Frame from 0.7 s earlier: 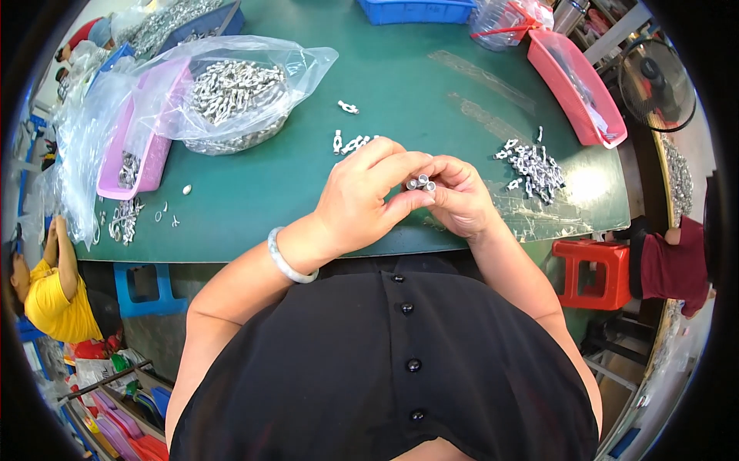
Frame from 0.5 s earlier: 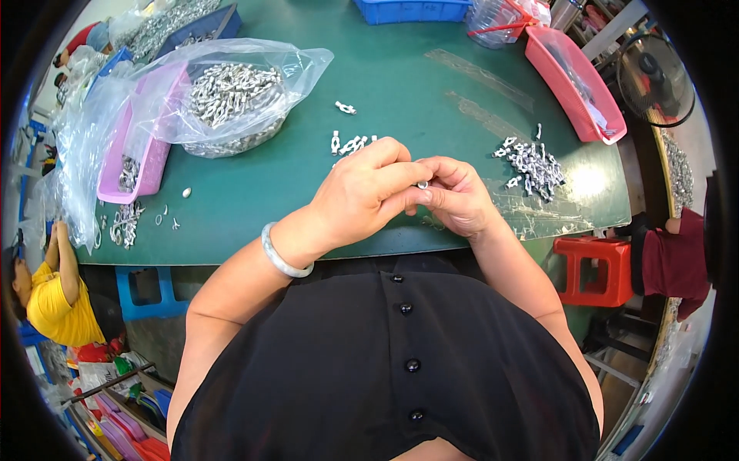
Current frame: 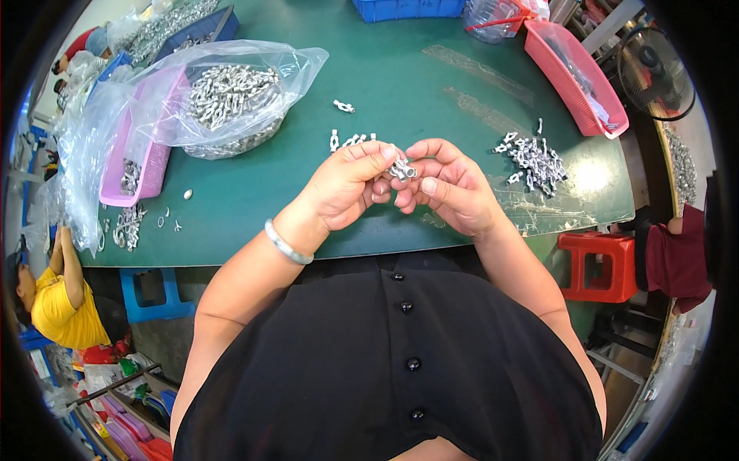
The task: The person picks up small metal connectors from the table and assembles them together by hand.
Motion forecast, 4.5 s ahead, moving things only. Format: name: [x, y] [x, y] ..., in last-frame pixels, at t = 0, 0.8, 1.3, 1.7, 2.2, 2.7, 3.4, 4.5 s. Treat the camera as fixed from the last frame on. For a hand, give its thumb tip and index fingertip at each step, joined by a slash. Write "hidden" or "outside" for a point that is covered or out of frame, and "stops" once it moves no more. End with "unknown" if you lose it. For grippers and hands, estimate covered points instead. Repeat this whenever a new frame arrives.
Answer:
pair of small metal connectors: [401, 169] [392, 172] [390, 173] [391, 174] [381, 184] [389, 193] hidden hidden
left hand: [390, 145]/[401, 164] [381, 144]/[400, 161] [378, 147]/[396, 156] [376, 154]/[394, 161] [367, 172]/[377, 169] [394, 202]/[398, 177] [216, 76]/[206, 66] [338, 179]/[342, 173]
right hand: [428, 180]/[411, 152] [419, 198]/[401, 164] [415, 200]/[398, 169] [415, 186]/[399, 168] [401, 191]/[387, 179] [398, 193]/[385, 179] [399, 152]/[383, 136] [359, 107]/[362, 104]

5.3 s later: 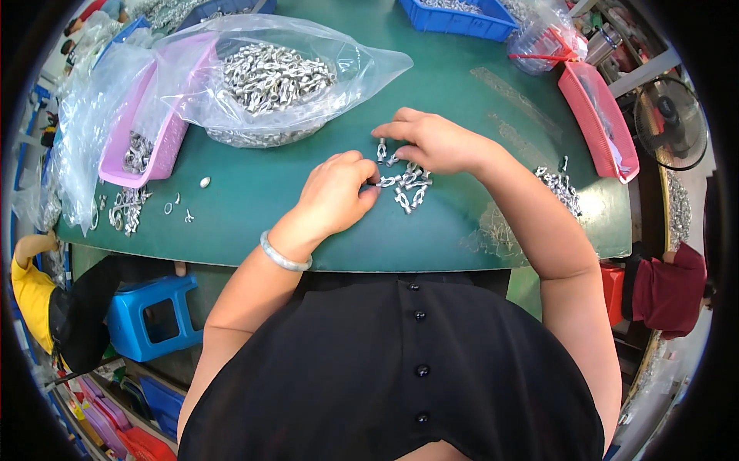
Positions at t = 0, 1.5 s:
small metal connector: [393, 158] [391, 175]
left hand: [373, 189]/[371, 182] [394, 180]/[390, 157]
right hand: [406, 151]/[384, 133] [393, 172]/[390, 162]

